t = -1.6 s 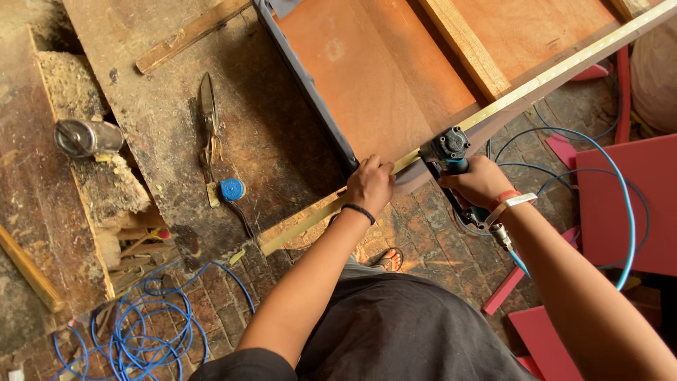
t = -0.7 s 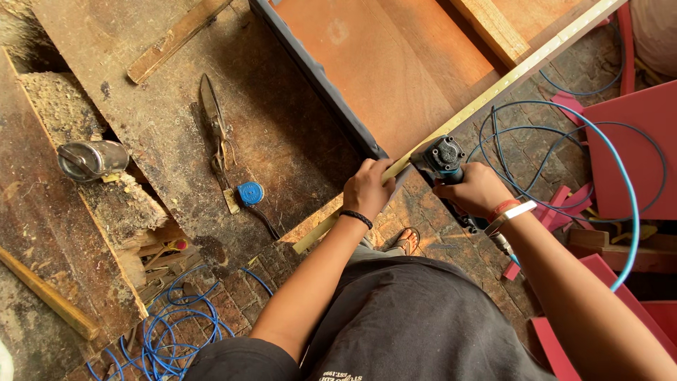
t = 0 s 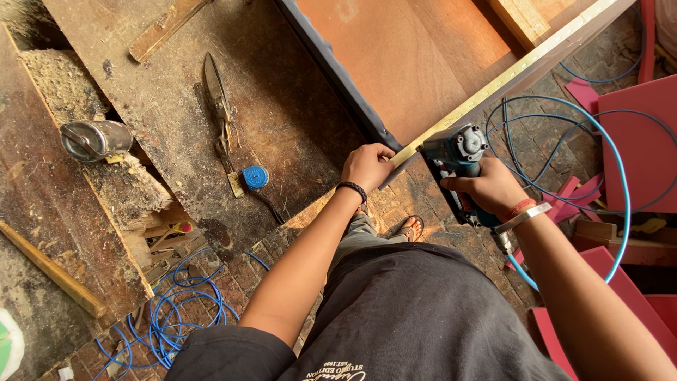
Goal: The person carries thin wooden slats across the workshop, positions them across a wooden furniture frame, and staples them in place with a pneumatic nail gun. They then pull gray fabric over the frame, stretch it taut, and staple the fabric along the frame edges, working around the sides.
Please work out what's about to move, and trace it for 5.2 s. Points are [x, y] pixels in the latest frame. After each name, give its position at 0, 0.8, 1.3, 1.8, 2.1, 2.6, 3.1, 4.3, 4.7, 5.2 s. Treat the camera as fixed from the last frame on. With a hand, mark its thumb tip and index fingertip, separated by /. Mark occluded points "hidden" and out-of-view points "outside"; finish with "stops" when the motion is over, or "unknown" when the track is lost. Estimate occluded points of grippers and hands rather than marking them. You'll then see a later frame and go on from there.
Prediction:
blue pneumatic staple gun: [461, 164] [461, 159] [456, 161] [470, 178] [463, 179] [462, 185] [461, 181] [471, 165] [530, 182] [632, 152]
short pale yellow strip: [389, 165] [398, 159] [398, 160] [394, 164] [342, 163] [316, 156] [305, 137] [302, 157] [268, 116] [268, 116]
left hand: [390, 162]/[392, 157] [399, 159]/[393, 158] [398, 163]/[392, 163] [392, 176]/[384, 180] [417, 155]/[403, 151] [374, 157]/[367, 160] [349, 151]/[342, 153] [331, 160]/[337, 160] [380, 120]/[386, 116] [499, 110]/[498, 105]
right hand: [444, 184]/[456, 192] [454, 181]/[462, 185] [450, 185]/[466, 192] [455, 196]/[469, 206] [447, 195]/[456, 207] [443, 200]/[455, 209] [452, 205]/[468, 198] [466, 192]/[485, 191] [504, 191]/[509, 194] [603, 161]/[609, 166]

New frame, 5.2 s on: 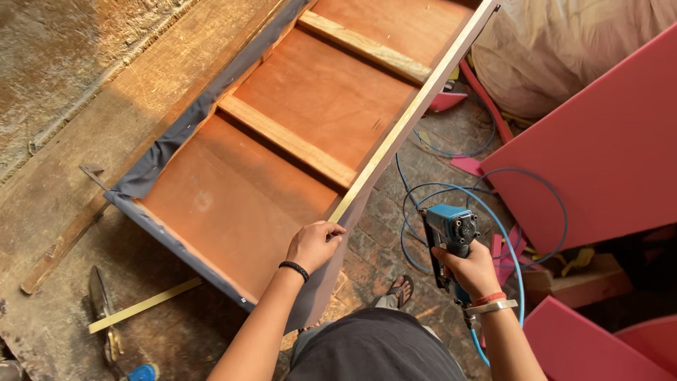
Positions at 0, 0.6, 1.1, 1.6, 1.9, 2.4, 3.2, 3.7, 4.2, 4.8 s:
blue pneumatic staple gun: [451, 238] [496, 180] [516, 116] [468, 103] [467, 103] [488, 85] [509, 50] [510, 38] [519, 25] [513, 27]
left hand: [338, 238]/[340, 232] [384, 178]/[384, 172] [425, 104]/[426, 100] [421, 120]/[418, 119] [422, 118]/[420, 119] [428, 117]/[426, 117] [451, 76]/[443, 77] stops
right hand: [435, 251]/[442, 253] [481, 194]/[485, 195] [504, 130]/[509, 135] [469, 113]/[477, 119] [473, 114]/[484, 117] [483, 97]/[483, 98] [503, 63]/[504, 66] [506, 50]/[503, 49] [515, 38]/[519, 41] [507, 39]/[503, 39]

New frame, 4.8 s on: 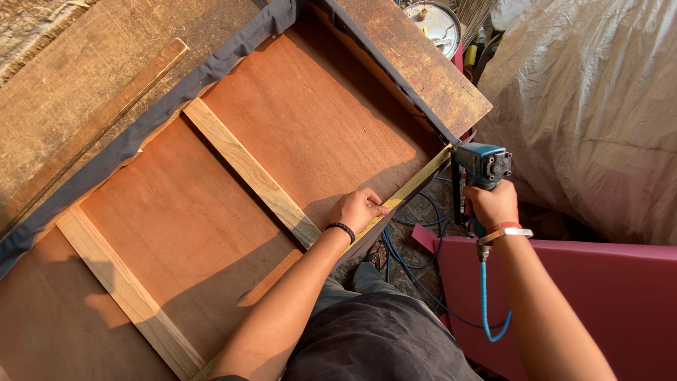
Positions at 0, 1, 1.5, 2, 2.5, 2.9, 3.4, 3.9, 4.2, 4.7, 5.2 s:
blue pneumatic staple gun: [481, 176] [367, 224] [309, 264] [315, 276] [351, 294] [449, 295] [406, 222] [355, 150] [344, 150] [257, 156] [212, 128]
gray fabric sheet: [365, 243] [365, 243] [201, 370] [257, 326] outside [175, 311] [216, 268] [208, 238] [199, 244] [227, 266] [212, 257]
left hand: [388, 212]/[377, 206] [266, 326]/[267, 319] outside outside/[237, 371] outside outside [200, 231]/[195, 203] [109, 147]/[107, 140] [40, 101]/[48, 100] [185, 176]/[173, 161] [126, 141]/[136, 135]
right hand: [467, 190]/[464, 185] [363, 242]/[376, 245] [305, 284]/[316, 275] [309, 289]/[316, 289] [340, 306]/[351, 309] [429, 300]/[437, 308] [394, 239]/[406, 244] [349, 172]/[366, 171] [337, 175]/[353, 172] [258, 179]/[271, 169] [211, 152]/[221, 138]

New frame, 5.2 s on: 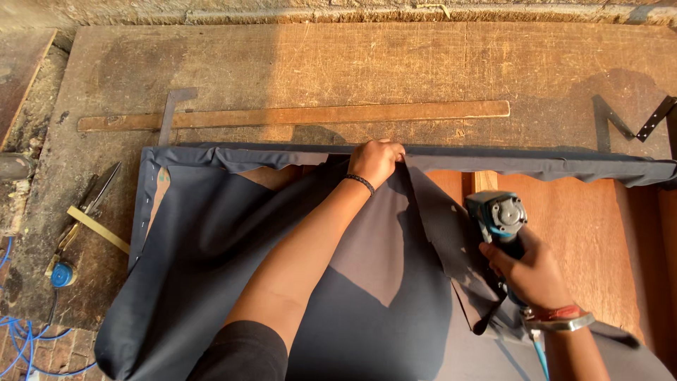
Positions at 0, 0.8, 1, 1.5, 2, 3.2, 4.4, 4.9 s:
blue pneumatic staple gun: [499, 228] [451, 137] [447, 134] [421, 144] [358, 149] [233, 181] [266, 216] [284, 187]
gray fabric sheet: [365, 291] [368, 289] [366, 289] [372, 279] [327, 257] [339, 270] [332, 290] [316, 264]
left hand: [394, 152]/[404, 153] [412, 165]/[416, 166] [410, 159]/[408, 163] [387, 130]/[394, 124] [207, 238]/[194, 232] [263, 160]/[262, 166] [257, 192]/[253, 170] [214, 155]/[206, 150]
right hand: [482, 246]/[492, 236] [441, 132]/[445, 144] [440, 133]/[447, 147] [415, 159]/[434, 170] [358, 170]/[381, 122] [257, 204]/[270, 183] [287, 244]/[279, 201] [304, 210]/[305, 171]

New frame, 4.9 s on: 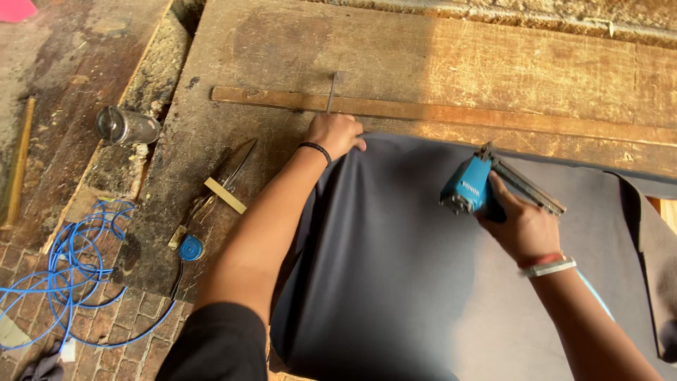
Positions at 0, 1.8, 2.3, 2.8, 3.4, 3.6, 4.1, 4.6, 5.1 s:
blue pneumatic staple gun: [489, 190] hidden [483, 154] stops
gray fabric sheet: [481, 275] hidden [403, 225] [416, 238] [440, 256] [429, 248] [418, 241] [420, 241] [421, 234]
left hand: [368, 145]/[355, 138] [258, 328]/[257, 324] [290, 320]/[282, 315] [305, 326]/[303, 324] [365, 151]/[357, 161] [357, 148]/[353, 159] [355, 152]/[339, 149] [352, 155]/[343, 165] [346, 167]/[332, 164]

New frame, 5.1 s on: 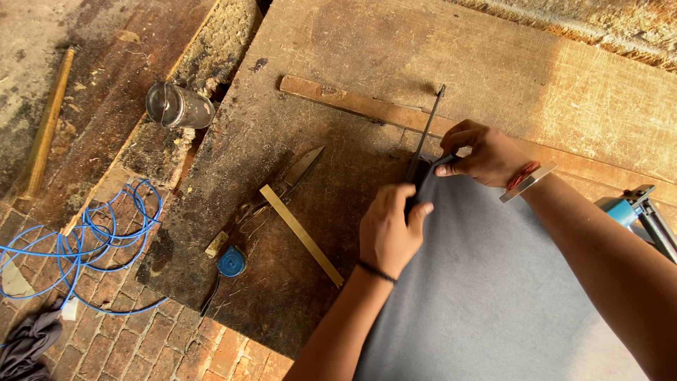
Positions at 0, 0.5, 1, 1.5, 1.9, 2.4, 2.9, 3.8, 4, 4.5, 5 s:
blue pneumatic staple gun: [640, 220] [640, 220] [640, 220] [640, 220] [635, 232] [499, 161] [492, 156] [501, 138] [495, 140] outside [589, 372]
gray fabric sheet: [508, 296] [495, 301] [494, 300] [500, 311] [554, 318] [542, 297] [544, 295] [544, 294] [536, 301] [552, 355] [525, 280]
left hand: [431, 200]/[410, 191] [423, 197]/[413, 198] [425, 179]/[411, 163] [430, 162]/[430, 156] [428, 160]/[432, 154] [440, 163]/[444, 148] [442, 168]/[445, 153] [433, 174]/[430, 154] [427, 171]/[413, 135] [400, 167]/[396, 158] [350, 293]/[342, 284]
right hand: [438, 173]/[441, 159] [433, 151]/[439, 143] [423, 150]/[427, 145] [440, 144]/[440, 141] [579, 261]/[643, 223] [505, 188]/[535, 196] [503, 182]/[520, 185] [488, 138]/[484, 154] [476, 143]/[475, 158] [620, 344]/[641, 346] [552, 367]/[565, 359]

